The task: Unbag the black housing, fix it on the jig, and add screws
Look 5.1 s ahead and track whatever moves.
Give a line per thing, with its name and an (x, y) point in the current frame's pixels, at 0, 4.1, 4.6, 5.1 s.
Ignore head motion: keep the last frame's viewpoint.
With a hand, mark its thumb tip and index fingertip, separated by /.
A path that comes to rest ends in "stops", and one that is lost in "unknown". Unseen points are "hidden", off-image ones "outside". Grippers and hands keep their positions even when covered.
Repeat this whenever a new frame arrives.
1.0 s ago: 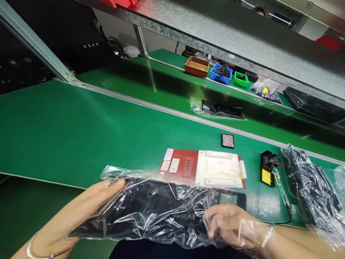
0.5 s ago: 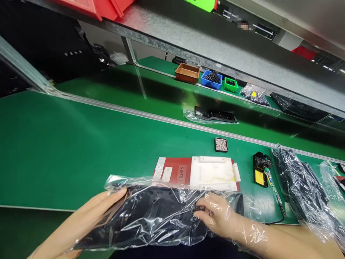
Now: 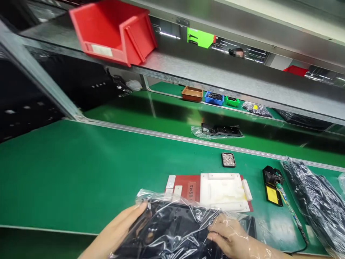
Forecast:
long black plastic housing: (181, 233) (193, 202) (206, 195) (204, 193)
long clear plastic bag: (186, 227) (194, 165) stops
left hand: (145, 206)/(149, 205) (232, 179)/(223, 182) (241, 179)/(232, 183) (232, 175)/(223, 175)
right hand: (213, 238)/(210, 231) (300, 247)/(296, 246) (292, 254)/(284, 252) (244, 194)/(245, 192)

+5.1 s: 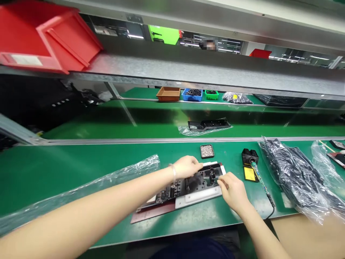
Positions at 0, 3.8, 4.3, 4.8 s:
right hand: (218, 180)/(221, 179) (195, 140)/(200, 138) (181, 196)/(188, 195) (192, 215)/(189, 216)

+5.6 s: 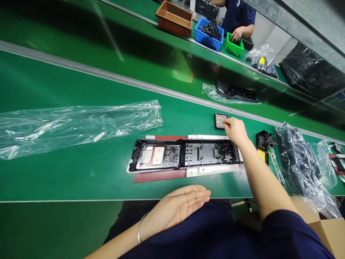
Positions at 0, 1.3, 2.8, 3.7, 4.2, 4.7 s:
small metal screw: hidden hidden hidden hidden (220, 145) (221, 192)
left hand: (196, 194)/(204, 190) (185, 195)/(194, 189) (192, 186)/(196, 185) stops
right hand: (220, 124)/(224, 125) (219, 124)/(224, 123) (222, 177)/(220, 176) (226, 145)/(228, 145) (222, 145)/(223, 145) (223, 148)/(220, 146)

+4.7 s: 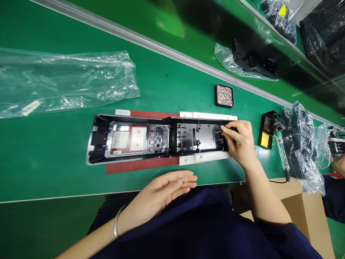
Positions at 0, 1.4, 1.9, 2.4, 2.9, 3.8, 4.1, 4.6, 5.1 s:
small metal screw: (221, 183) (212, 144) hidden hidden hidden hidden hidden hidden hidden
small metal screw: hidden hidden (211, 187) (230, 143) (223, 142) stops
left hand: (186, 179)/(193, 175) (181, 171)/(192, 168) stops
right hand: (226, 131)/(222, 128) (184, 181)/(183, 178) (211, 188)/(209, 190) (233, 143)/(230, 143) (226, 140)/(223, 141) (230, 147)/(224, 140) (231, 148)/(228, 141) (228, 152)/(223, 143) (226, 151)/(225, 142)

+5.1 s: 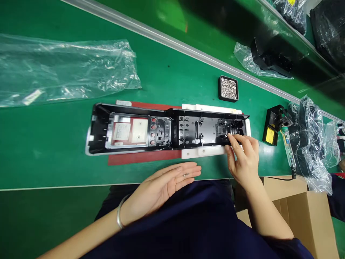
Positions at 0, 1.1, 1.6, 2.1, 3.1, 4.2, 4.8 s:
small metal screw: (187, 174) (185, 175) (192, 181) (207, 174) (202, 137) hidden hidden
right hand: (230, 146)/(229, 136) (191, 177)/(187, 173) (195, 181)/(195, 182) (205, 175)/(205, 175) (206, 135)/(204, 135) (189, 178)/(186, 174) (184, 182)/(179, 178)

